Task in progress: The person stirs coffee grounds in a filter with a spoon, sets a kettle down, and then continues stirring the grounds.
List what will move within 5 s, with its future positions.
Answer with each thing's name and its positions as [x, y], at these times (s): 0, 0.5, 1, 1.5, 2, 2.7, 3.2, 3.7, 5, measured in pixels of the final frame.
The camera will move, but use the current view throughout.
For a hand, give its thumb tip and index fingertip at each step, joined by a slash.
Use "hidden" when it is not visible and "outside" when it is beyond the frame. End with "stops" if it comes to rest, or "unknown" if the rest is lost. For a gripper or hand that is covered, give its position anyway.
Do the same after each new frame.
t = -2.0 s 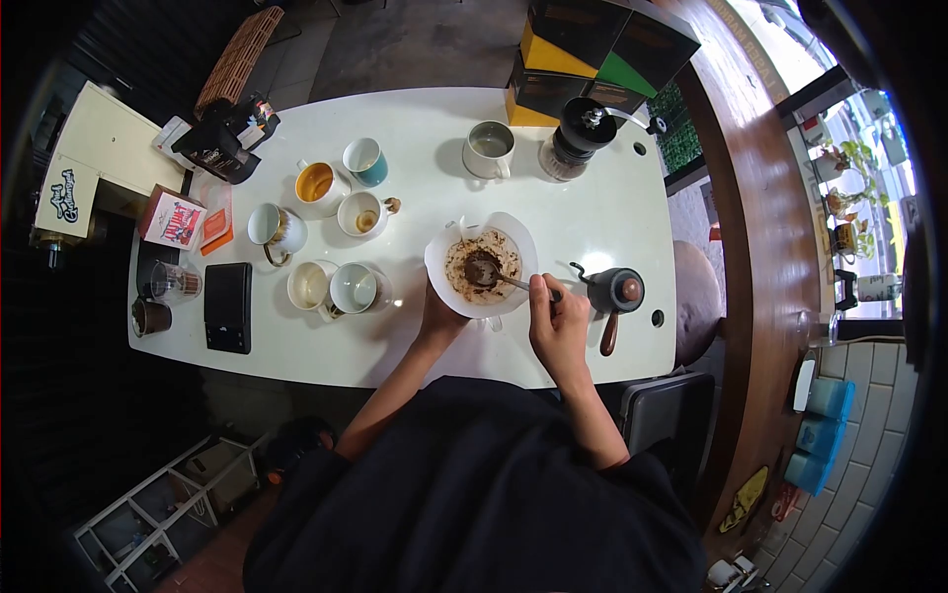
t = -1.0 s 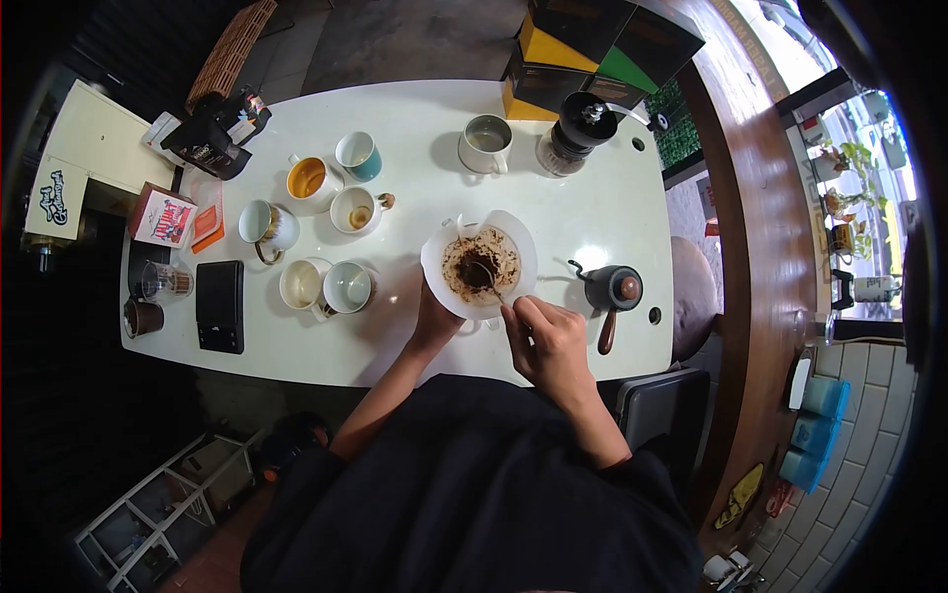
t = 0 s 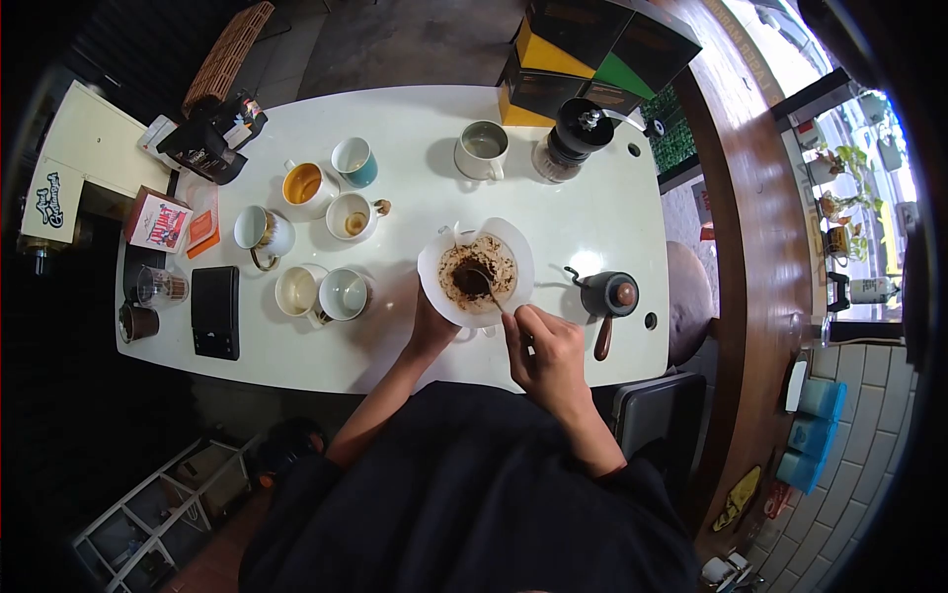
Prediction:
metal spoon: [493, 298] [506, 291] [500, 291] [501, 290] [514, 282] [515, 283] [487, 298] [509, 284] [511, 291]
right hand: [502, 317]/[521, 335] [519, 306]/[533, 326] [516, 306]/[531, 329] [516, 307]/[529, 325] [530, 296]/[538, 312] [524, 299]/[540, 316] [500, 313]/[516, 327] [524, 299]/[536, 313] [527, 311]/[542, 325]

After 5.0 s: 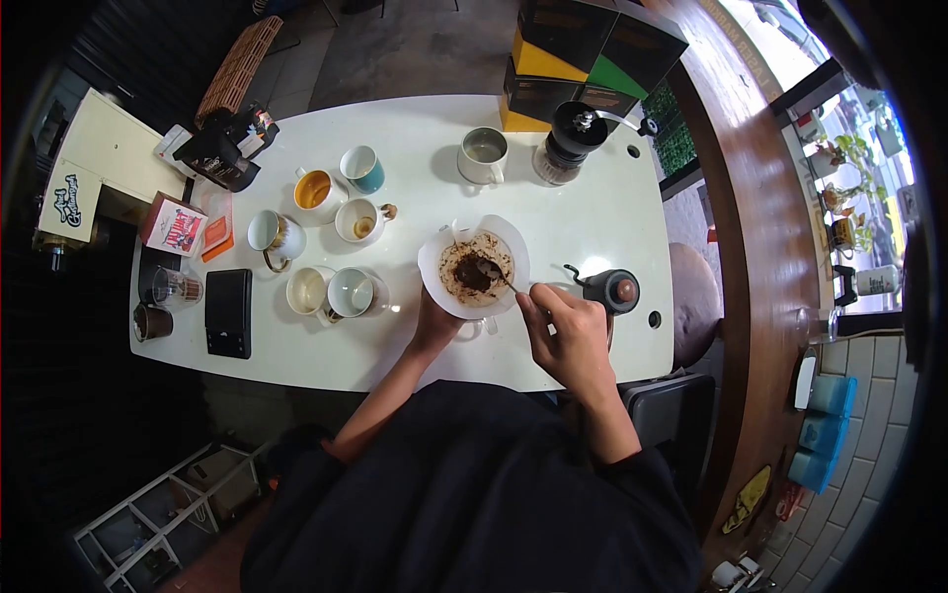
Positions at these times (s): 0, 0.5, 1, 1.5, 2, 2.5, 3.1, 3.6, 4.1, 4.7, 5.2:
metal spoon: [510, 286] [485, 293] [483, 297] [499, 284] [508, 282] stops
black gooseneck kettle with wooden handle: [612, 292] [612, 292] [612, 292] [612, 292] [612, 292] [612, 292] [608, 290] [611, 284] [626, 246] [612, 224] [614, 219]
right hand: [520, 300]/[535, 314] [495, 308]/[510, 317] [492, 318]/[511, 324] [508, 284]/[524, 301] [545, 279]/[546, 303] [643, 326]/[641, 341] [604, 308]/[588, 318] [613, 308]/[603, 325] [631, 284]/[625, 317] [616, 265]/[613, 297] [619, 258]/[614, 294]

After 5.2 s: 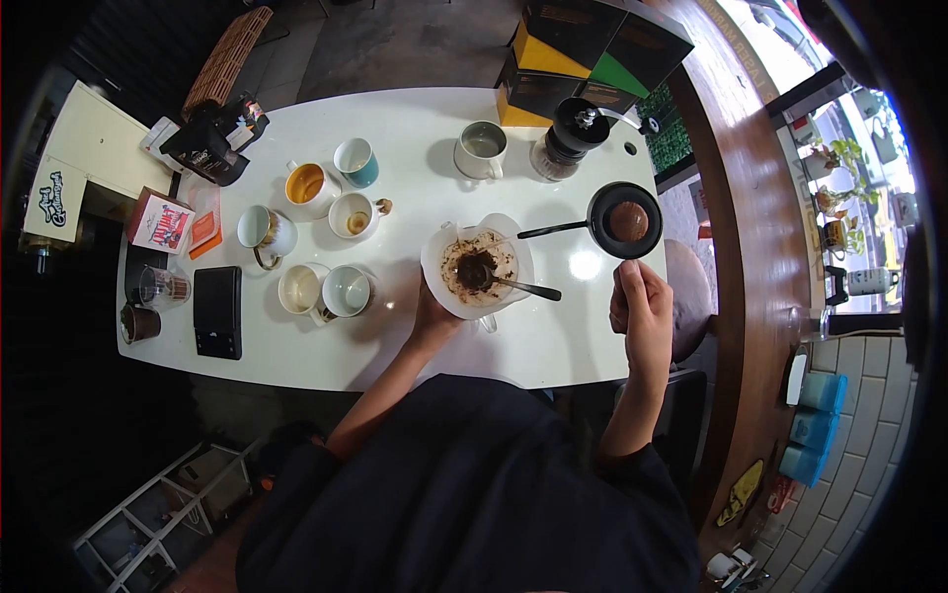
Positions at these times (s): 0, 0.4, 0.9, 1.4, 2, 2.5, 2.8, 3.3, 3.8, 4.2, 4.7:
black gooseneck kettle with wooden handle: [624, 221] [634, 225] [643, 242] [634, 214] [610, 196] [598, 211] [595, 213] [582, 201] [593, 236] [631, 249] [644, 225]
right hand: [626, 259]/[620, 295] [635, 264]/[628, 298] [643, 282]/[633, 312] [635, 254]/[626, 291] [614, 240]/[607, 275] [603, 257]/[600, 292] [600, 257]/[598, 294] [588, 247]/[592, 282] [601, 279]/[600, 311] [633, 293]/[627, 320] [649, 266]/[641, 296]

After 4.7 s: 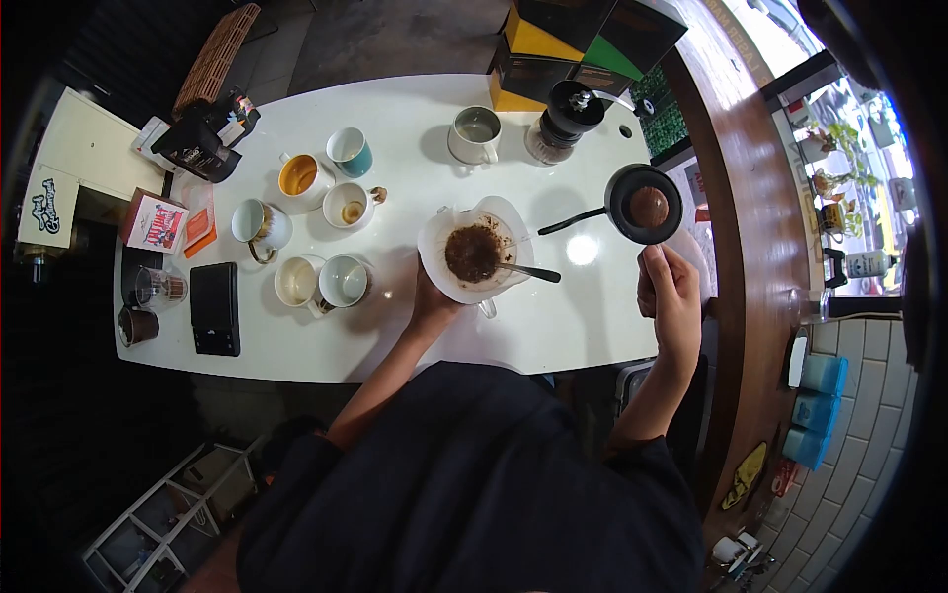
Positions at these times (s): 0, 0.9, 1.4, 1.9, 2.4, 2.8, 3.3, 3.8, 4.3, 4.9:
black gooseneck kettle with wooden handle: [643, 205] [628, 188] [620, 244] [614, 264] [612, 263] stops
coffee dripper with white paper filter: [474, 252] [475, 252] [470, 250] [465, 244] [458, 238] [455, 238] [463, 247] [473, 254] [478, 253] [481, 255]
left hand: [486, 291]/[452, 240] [488, 288]/[454, 235] [487, 290]/[459, 241] [480, 288]/[459, 248] [472, 278]/[458, 247] [468, 277]/[454, 246] [478, 287]/[456, 249] [483, 286]/[457, 243] [485, 286]/[457, 238] [486, 285]/[469, 249]
right hand: [649, 245]/[642, 277] [639, 227]/[633, 259] [634, 270]/[628, 294] [621, 282]/[613, 300] [615, 282]/[606, 300] [609, 287]/[597, 307] [566, 281]/[568, 297] [499, 268]/[524, 268] [522, 283]/[537, 278] [506, 274]/[513, 265]

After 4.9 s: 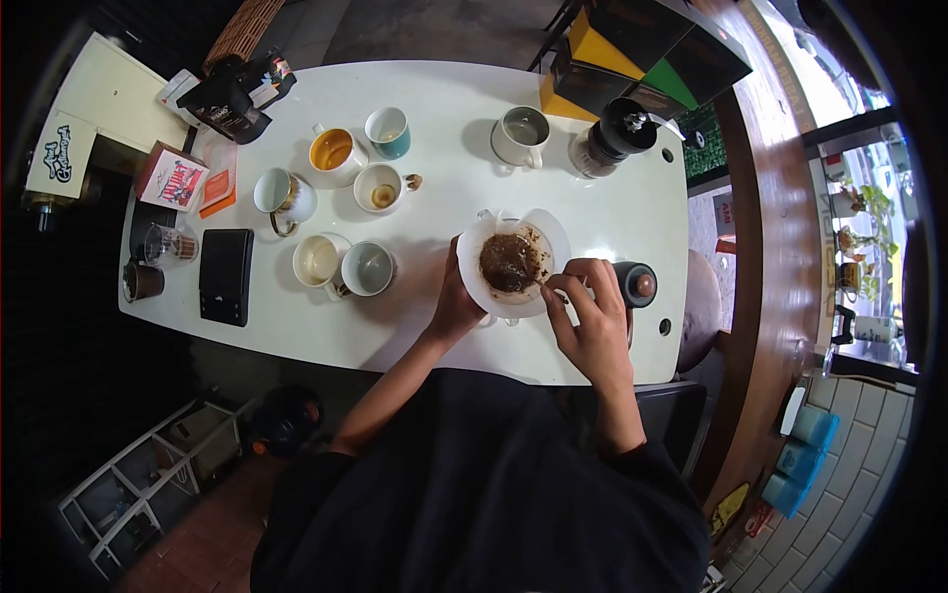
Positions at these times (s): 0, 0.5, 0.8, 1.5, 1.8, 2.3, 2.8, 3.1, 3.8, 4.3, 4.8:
metal spoon: [538, 282] [536, 285] [535, 280] [532, 302] [546, 298] [557, 265] [551, 287] [567, 290] [561, 299] [551, 287] [528, 290]
right hand: [543, 293]/[553, 286] [546, 290]/[554, 284] [565, 282]/[565, 282] [552, 326]/[568, 316] [559, 328]/[577, 313] [568, 302]/[582, 280] [566, 319]/[579, 302] [576, 323]/[596, 309] [580, 323]/[592, 312] [564, 305]/[578, 296] [540, 304]/[549, 297]

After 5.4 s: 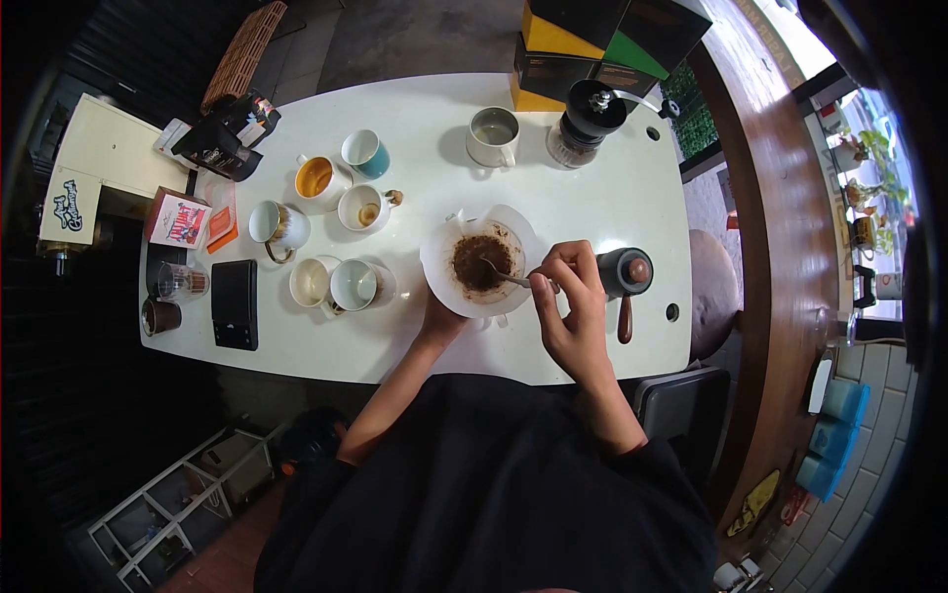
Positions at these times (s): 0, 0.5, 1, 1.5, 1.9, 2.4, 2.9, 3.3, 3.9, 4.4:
metal spoon: [508, 277] [512, 277] [506, 282] [521, 265] [503, 282] [506, 285] [513, 280] [514, 282] [496, 299] [503, 293]
right hand: [530, 279]/[537, 280] [537, 278]/[544, 279] [528, 290]/[538, 284] [538, 284]/[543, 275] [517, 299]/[518, 286] [523, 298]/[527, 290] [544, 278]/[547, 278] [536, 299]/[542, 288] [514, 320]/[517, 307] [516, 311]/[519, 299]

